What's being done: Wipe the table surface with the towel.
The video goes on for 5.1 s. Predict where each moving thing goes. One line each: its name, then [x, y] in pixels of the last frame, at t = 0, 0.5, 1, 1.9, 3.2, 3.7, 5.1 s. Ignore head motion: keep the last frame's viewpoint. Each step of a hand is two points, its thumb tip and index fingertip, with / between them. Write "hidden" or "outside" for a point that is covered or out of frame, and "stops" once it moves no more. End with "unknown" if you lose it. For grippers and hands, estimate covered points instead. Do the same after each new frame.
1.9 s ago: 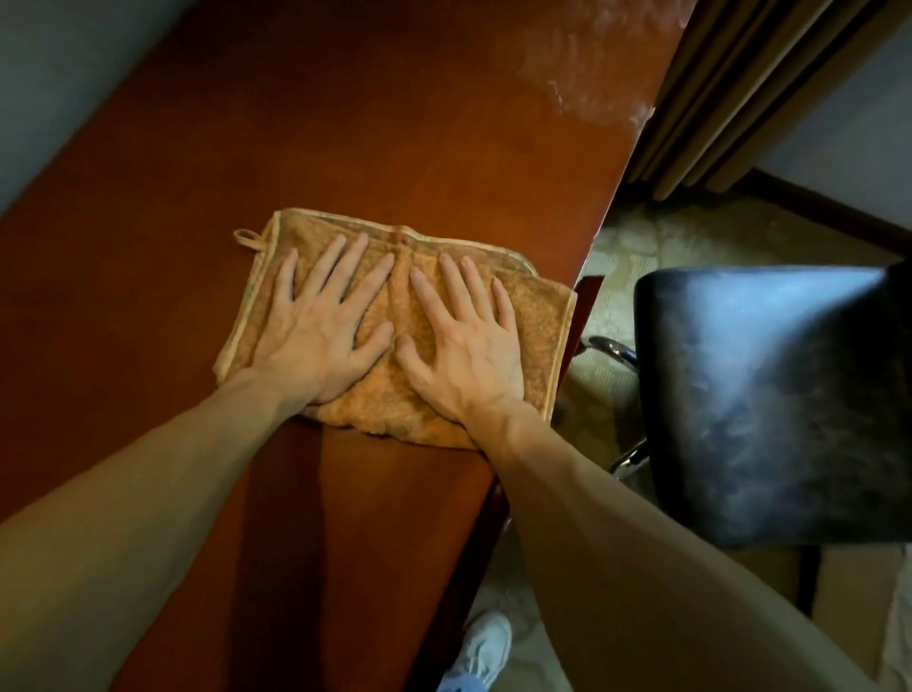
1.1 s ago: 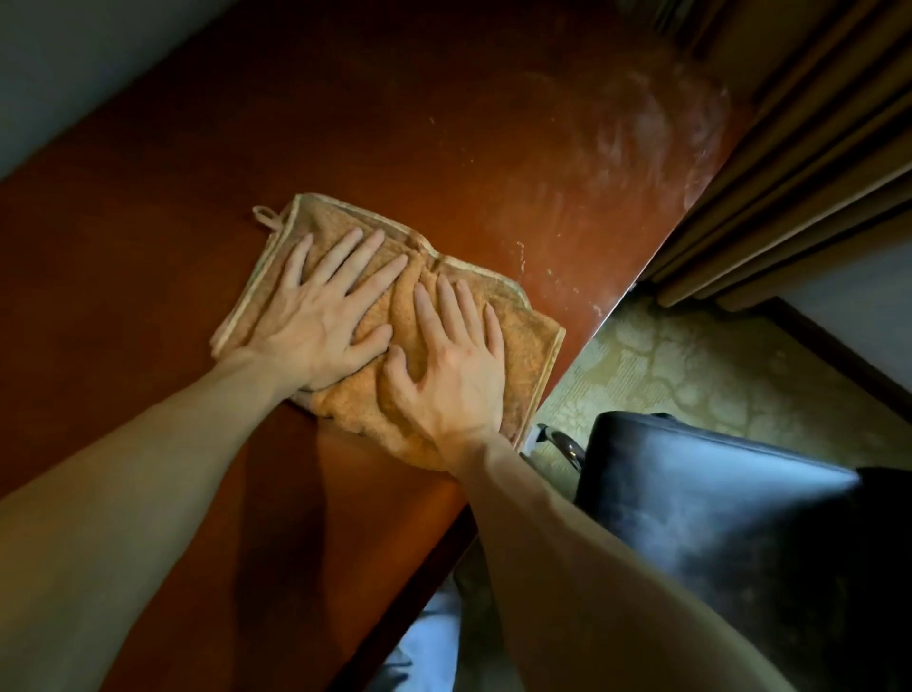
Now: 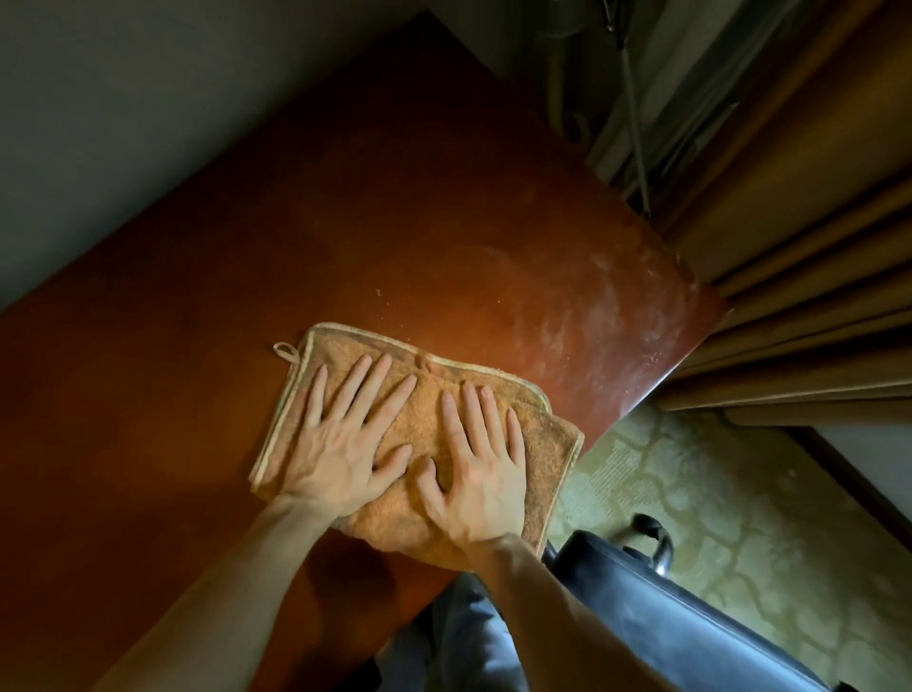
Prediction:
orange-brown towel: [416, 444] [413, 430] [405, 403] [388, 385] [249, 197] [269, 246] [461, 435]
left hand: [404, 445]/[403, 376] [400, 433]/[379, 369] [394, 413]/[350, 371] [368, 396]/[315, 376] [206, 186]/[157, 169] [244, 253]/[194, 234] [459, 428]/[442, 356]
right hand: [428, 454]/[457, 391] [428, 434]/[430, 362] [417, 384]/[388, 329] [402, 365]/[365, 316] [240, 161]/[229, 135] [276, 230]/[256, 177] [487, 439]/[531, 389]

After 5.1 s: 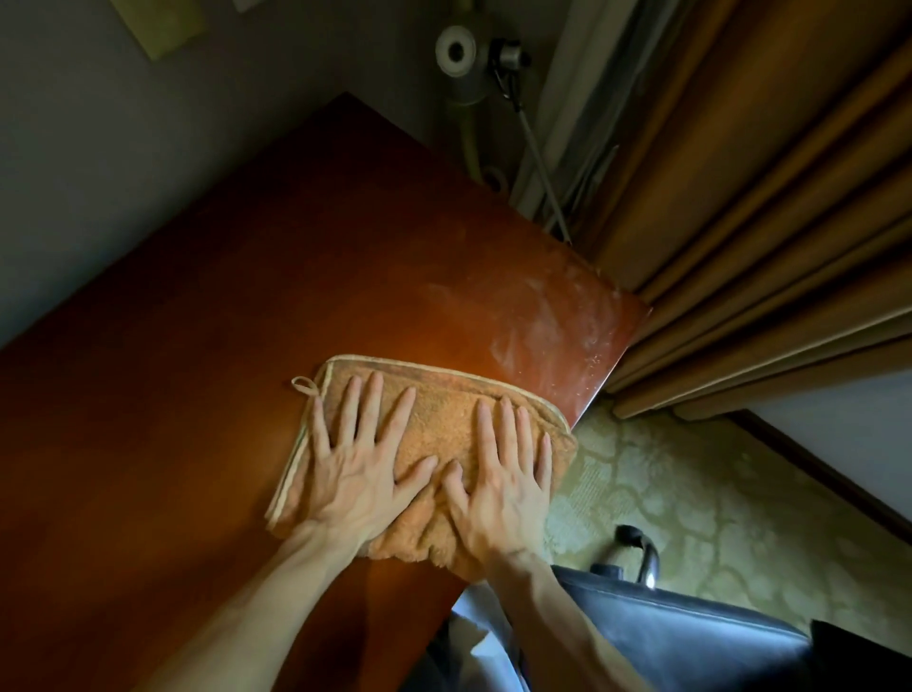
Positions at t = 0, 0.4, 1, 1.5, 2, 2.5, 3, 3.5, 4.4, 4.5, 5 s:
orange-brown towel: [432, 462] [471, 398] [518, 331] [547, 284] [552, 275] [468, 383] [419, 457] [420, 428] [412, 277] [413, 257] [398, 185]
left hand: [429, 455]/[402, 389] [472, 392]/[453, 328] [519, 321]/[503, 264] [555, 268]/[539, 221] [556, 255]/[538, 207] [463, 371]/[448, 312] [410, 445]/[387, 381] [405, 421]/[365, 366] [401, 270]/[356, 231] [401, 250]/[357, 213] [394, 166]/[358, 132]
right hand: [457, 461]/[491, 405] [496, 402]/[530, 353] [540, 332]/[568, 288] [573, 280]/[597, 245] [573, 267]/[599, 243] [485, 389]/[526, 345] [436, 460]/[475, 404] [435, 416]/[450, 353] [426, 264]/[429, 218] [424, 243]/[428, 201] [415, 173]/[426, 135]

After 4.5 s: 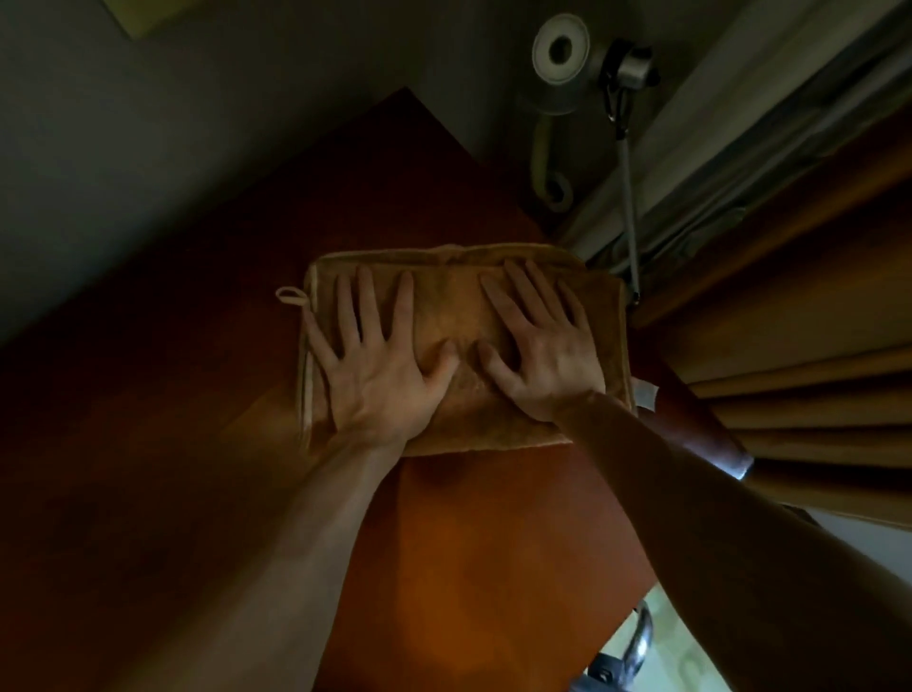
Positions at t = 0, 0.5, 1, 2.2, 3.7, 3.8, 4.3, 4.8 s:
orange-brown towel: [463, 351] [456, 238] [460, 284] [367, 643] [250, 291] [244, 272] [241, 259] [291, 484]
left hand: [448, 341]/[398, 278] [457, 218]/[414, 155] [452, 274]/[405, 213] [344, 641]/[284, 573] [222, 281]/[156, 235] [214, 261]/[154, 226] [200, 259]/[147, 242] [273, 503]/[200, 470]
right hand: [481, 340]/[494, 275] [481, 228]/[503, 172] [479, 282]/[502, 228] [379, 629]/[376, 532] [256, 271]/[246, 202] [248, 248]/[236, 181] [236, 228]/[232, 171] [295, 477]/[283, 385]

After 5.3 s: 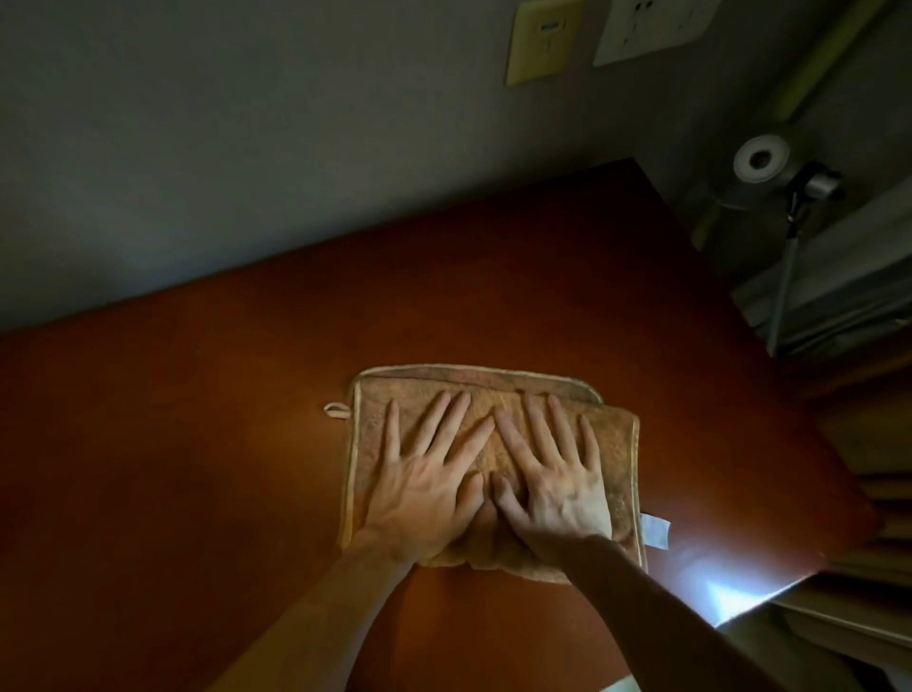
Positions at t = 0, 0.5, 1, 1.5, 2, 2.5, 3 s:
orange-brown towel: [490, 471] [507, 308] [513, 213] [527, 286] [552, 414] [588, 329] [621, 224]
left hand: [478, 475]/[487, 415] [502, 305]/[504, 261] [507, 203]/[495, 178] [522, 290]/[514, 250] [542, 421]/[556, 369] [576, 332]/[604, 287] [626, 205]/[634, 177]
right hand: [497, 477]/[508, 408] [517, 305]/[524, 261] [515, 203]/[513, 173] [533, 290]/[537, 243] [564, 427]/[584, 381] [591, 338]/[618, 302] [638, 208]/[656, 189]

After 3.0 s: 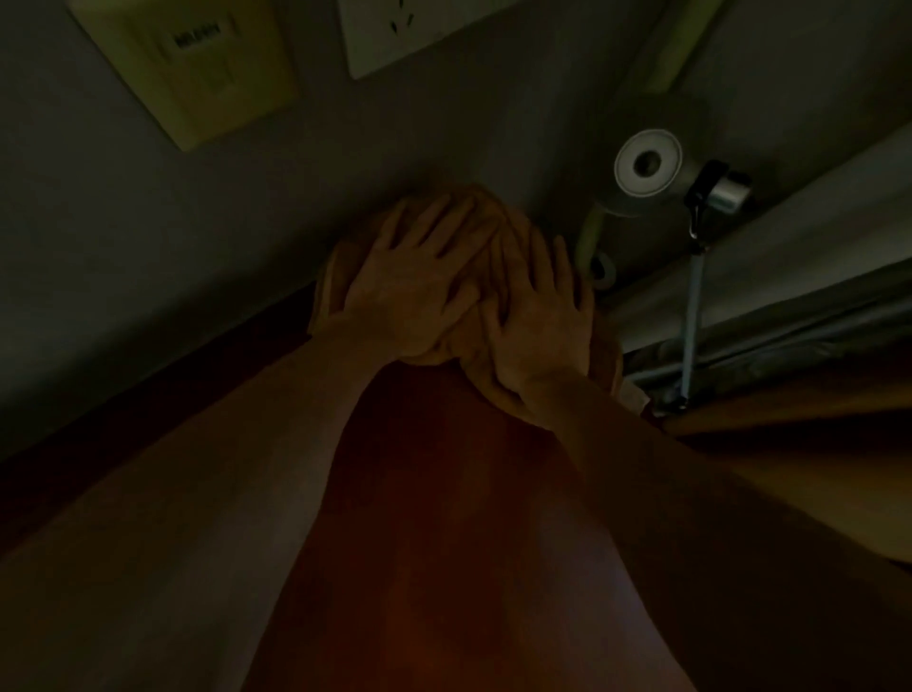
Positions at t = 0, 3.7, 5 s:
orange-brown towel: [476, 302] outside outside
left hand: [475, 281]/[482, 223] outside/[708, 633] outside
right hand: [490, 287]/[516, 237] outside unknown

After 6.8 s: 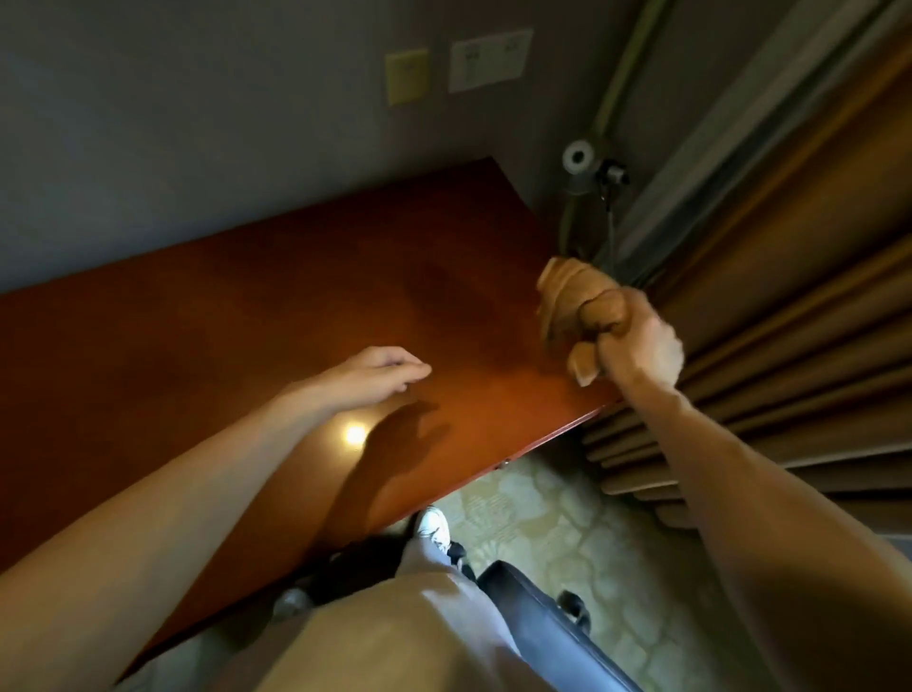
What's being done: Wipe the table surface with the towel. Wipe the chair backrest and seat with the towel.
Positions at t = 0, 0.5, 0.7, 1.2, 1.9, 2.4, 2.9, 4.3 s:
orange-brown towel: [587, 314] [550, 373] [374, 495] [401, 398] outside outside outside hidden
left hand: [432, 366]/[432, 370] [416, 396]/[411, 400] [382, 406]/[374, 414] [137, 524]/[152, 523] outside outside outside outside
right hand: [611, 340]/[615, 294] [541, 411]/[565, 363] [378, 476]/[379, 459] [405, 436]/[408, 390] outside outside outside unknown

